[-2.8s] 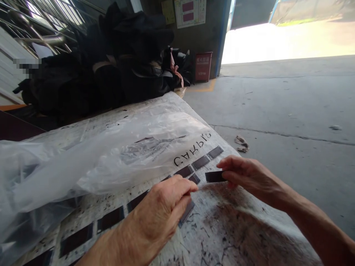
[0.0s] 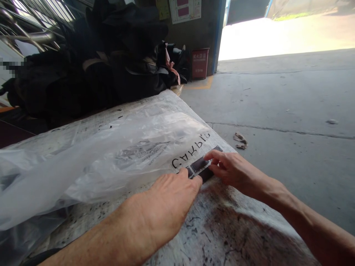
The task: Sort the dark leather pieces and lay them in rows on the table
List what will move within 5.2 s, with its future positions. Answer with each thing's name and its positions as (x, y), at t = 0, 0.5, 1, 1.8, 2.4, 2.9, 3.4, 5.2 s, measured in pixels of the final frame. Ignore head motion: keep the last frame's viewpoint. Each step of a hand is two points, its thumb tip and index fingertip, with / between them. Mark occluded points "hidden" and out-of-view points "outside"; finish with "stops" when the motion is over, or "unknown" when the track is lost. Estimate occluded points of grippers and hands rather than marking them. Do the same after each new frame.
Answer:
right hand: (213, 166)/(204, 165) (220, 167)/(214, 163) (222, 178)/(210, 175) (226, 157)/(223, 152) (226, 158)/(222, 157) outside unknown

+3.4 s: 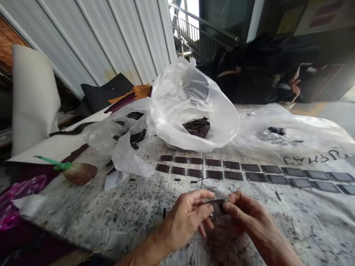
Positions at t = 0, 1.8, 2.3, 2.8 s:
dark leather rectangle: (215, 205) (156, 178) (159, 178) (156, 177)
left hand: (217, 207)/(217, 198) (155, 173)/(154, 177) (156, 173)/(155, 177) (150, 174)/(153, 176)

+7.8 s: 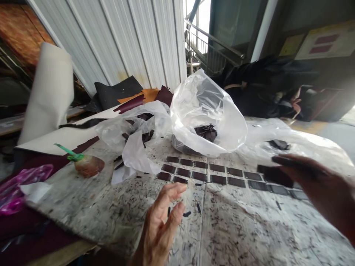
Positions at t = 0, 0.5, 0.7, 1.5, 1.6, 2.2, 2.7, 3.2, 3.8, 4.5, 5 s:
stack of dark leather pieces: (280, 171) (203, 224) (203, 217) (205, 220) (203, 220) (174, 227) (152, 199) (174, 205) hidden hidden (170, 206)
dark leather rectangle: hidden hidden hidden hidden (212, 213) (216, 205) (208, 199) (201, 196) (197, 189) stops
left hand: (181, 201)/(185, 189) (194, 200)/(204, 196) (196, 199)/(201, 193) (197, 201)/(204, 197) (195, 199)/(204, 197) (176, 202)/(182, 202) (165, 188)/(173, 194) (172, 203)/(186, 203) (183, 205)/(193, 189) (173, 204)/(193, 189) (177, 196)/(188, 192)
right hand: (281, 162)/(276, 158) (208, 230)/(194, 207) (211, 224)/(202, 205) (211, 227)/(208, 221) (214, 220)/(213, 219) (221, 209)/(221, 206) (214, 198)/(212, 196) (204, 193)/(201, 192) (202, 185)/(196, 185) (207, 197)/(196, 190) (201, 213)/(191, 215)

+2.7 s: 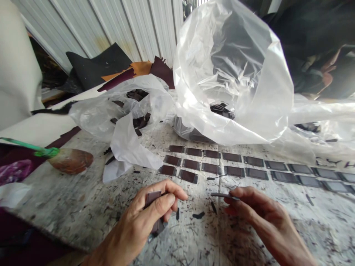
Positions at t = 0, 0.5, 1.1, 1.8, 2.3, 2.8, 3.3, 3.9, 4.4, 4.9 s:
stack of dark leather pieces: (155, 212) (184, 207) hidden hidden (180, 212) (188, 209) (202, 209) (192, 187) (208, 212) (210, 220)
dark leather rectangle: (224, 196) (214, 191) (209, 183) stops
dark leather rectangle: hidden hidden hidden hidden hidden hidden (218, 206) (236, 188) (240, 186) (243, 188)
left hand: (173, 194)/(183, 200) (181, 205)/(198, 203) (195, 206)/(205, 186) (182, 205)/(205, 184) (187, 199)/(201, 192) (192, 184)/(198, 180) (210, 190)/(211, 185) (207, 181)/(216, 186) (210, 200)/(233, 203) (208, 205)/(227, 212)
right hand: (236, 199)/(232, 195) (220, 191)/(215, 187) (216, 180)/(209, 180) (226, 197)/(210, 187) (220, 219)/(207, 220) (214, 218)/(209, 197) (229, 214)/(220, 214) (246, 186)/(238, 189) (257, 195)/(244, 191) (262, 205)/(252, 198)

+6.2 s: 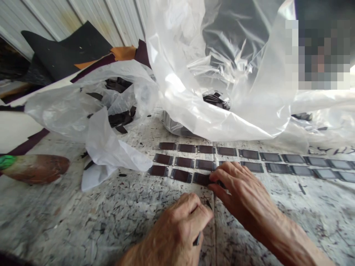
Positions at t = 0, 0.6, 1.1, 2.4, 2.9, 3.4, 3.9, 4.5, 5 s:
stack of dark leather pieces: (197, 239) (198, 238) (199, 239) (173, 199) (169, 196) (158, 201) (166, 207) (184, 219) (201, 226)
dark leather rectangle: (221, 184) (221, 182) hidden (229, 183) stops
dark leather rectangle: hidden hidden hidden (195, 224) (195, 224) (196, 222) (202, 221) (239, 256) (249, 238)
left hand: (190, 228)/(215, 226) (192, 228)/(212, 230) (194, 228)/(211, 230) (193, 196)/(200, 201) (190, 195)/(197, 196) (173, 185)/(175, 181) (190, 204)/(195, 200) (217, 218)/(216, 220) (230, 224)/(230, 215)
right hand: (214, 184)/(213, 187) (213, 180)/(214, 184) (211, 178)/(217, 184) (230, 184)/(225, 179) (230, 183)/(229, 184) (188, 226)/(194, 216) (211, 221)/(203, 206) (236, 233)/(224, 219) (231, 230)/(229, 221)

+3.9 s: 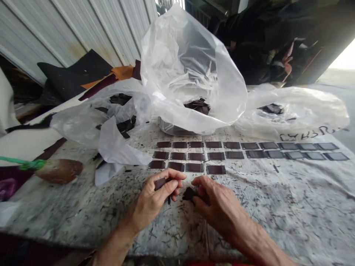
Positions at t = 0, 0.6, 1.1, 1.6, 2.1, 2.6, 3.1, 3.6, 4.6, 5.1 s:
stack of dark leather pieces: (162, 185) (174, 189) (187, 194) (184, 193) (179, 188) (189, 198) (210, 206) (206, 195) (197, 177) hidden
dark leather rectangle: (190, 194) (205, 198) (215, 191) (211, 190) (224, 170) (194, 190) hidden hidden hidden hidden
dark leather rectangle: hidden hidden hidden hidden hidden hidden (220, 192) (242, 164) (221, 166) (221, 166)
dark leather rectangle: hidden hidden hidden hidden hidden hidden hidden hidden (254, 129) (273, 87)
left hand: (179, 181)/(184, 179) (198, 186)/(199, 191) (208, 190)/(210, 186) (207, 192)/(205, 176) (197, 179)/(199, 174) (187, 169)/(202, 171) (214, 180)/(224, 181) (217, 181)/(235, 182) (196, 155)/(206, 154) unknown
right hand: (201, 198)/(194, 188) (209, 192)/(205, 189) (209, 194)/(210, 191) (217, 187)/(205, 185) (229, 174)/(223, 168) (219, 173)/(212, 170) (231, 196)/(221, 201) (244, 163)/(247, 172) (260, 128)/(255, 133) (281, 97)/(280, 89)

